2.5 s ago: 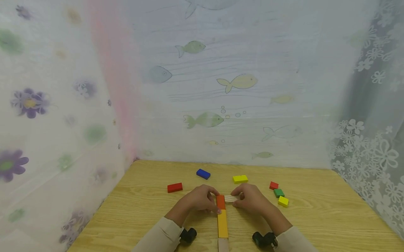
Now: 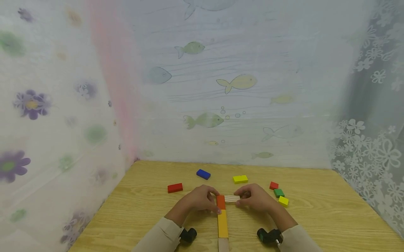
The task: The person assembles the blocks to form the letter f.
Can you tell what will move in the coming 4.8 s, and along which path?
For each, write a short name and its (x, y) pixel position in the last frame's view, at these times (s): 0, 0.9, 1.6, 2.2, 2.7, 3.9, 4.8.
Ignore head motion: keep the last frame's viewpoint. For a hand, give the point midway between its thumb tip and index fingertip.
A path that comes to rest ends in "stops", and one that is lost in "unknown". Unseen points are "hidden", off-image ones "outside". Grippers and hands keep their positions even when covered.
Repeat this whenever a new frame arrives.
long red block: (175, 188) (175, 188) (175, 188) (175, 188) (175, 188) (176, 188) (186, 188)

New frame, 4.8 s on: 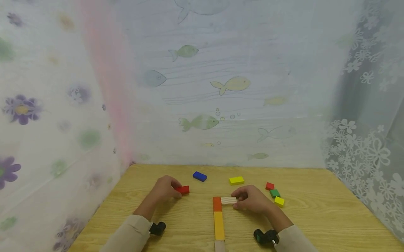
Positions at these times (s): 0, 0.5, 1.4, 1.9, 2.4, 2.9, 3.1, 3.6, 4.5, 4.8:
long red block: (182, 190) (190, 190) (199, 196) (202, 198) (204, 201) stops
left hand: (180, 191) (188, 192) (197, 198) (200, 201) (201, 202) stops

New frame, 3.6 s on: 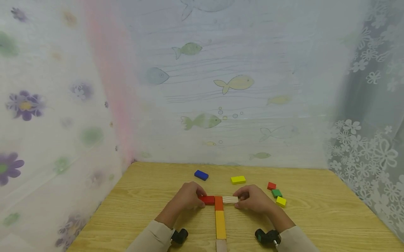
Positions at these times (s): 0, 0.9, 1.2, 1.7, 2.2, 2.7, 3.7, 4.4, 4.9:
left hand: (204, 202) (204, 202) (204, 202) (204, 202) (204, 199) (202, 194) (198, 182) stops

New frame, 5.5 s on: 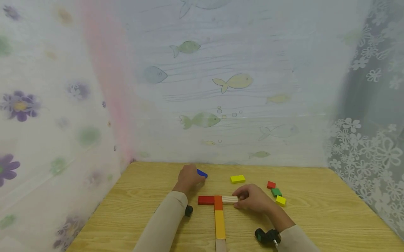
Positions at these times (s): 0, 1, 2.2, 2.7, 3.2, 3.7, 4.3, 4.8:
blue block: (201, 173) (202, 174) (208, 179) (213, 183) (216, 187) stops
left hand: (198, 177) (200, 178) (205, 181) (209, 185) (213, 187) stops

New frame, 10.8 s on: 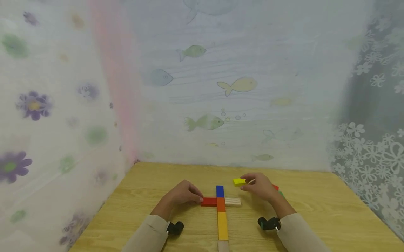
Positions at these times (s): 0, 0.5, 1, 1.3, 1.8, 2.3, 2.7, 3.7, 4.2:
long bright yellow block: (240, 181) (240, 181) (241, 184) (242, 185) (240, 185) (233, 184) (228, 184) stops
right hand: (239, 183) (242, 184) (244, 185) (245, 186) (244, 186) (236, 185) (231, 184) stops

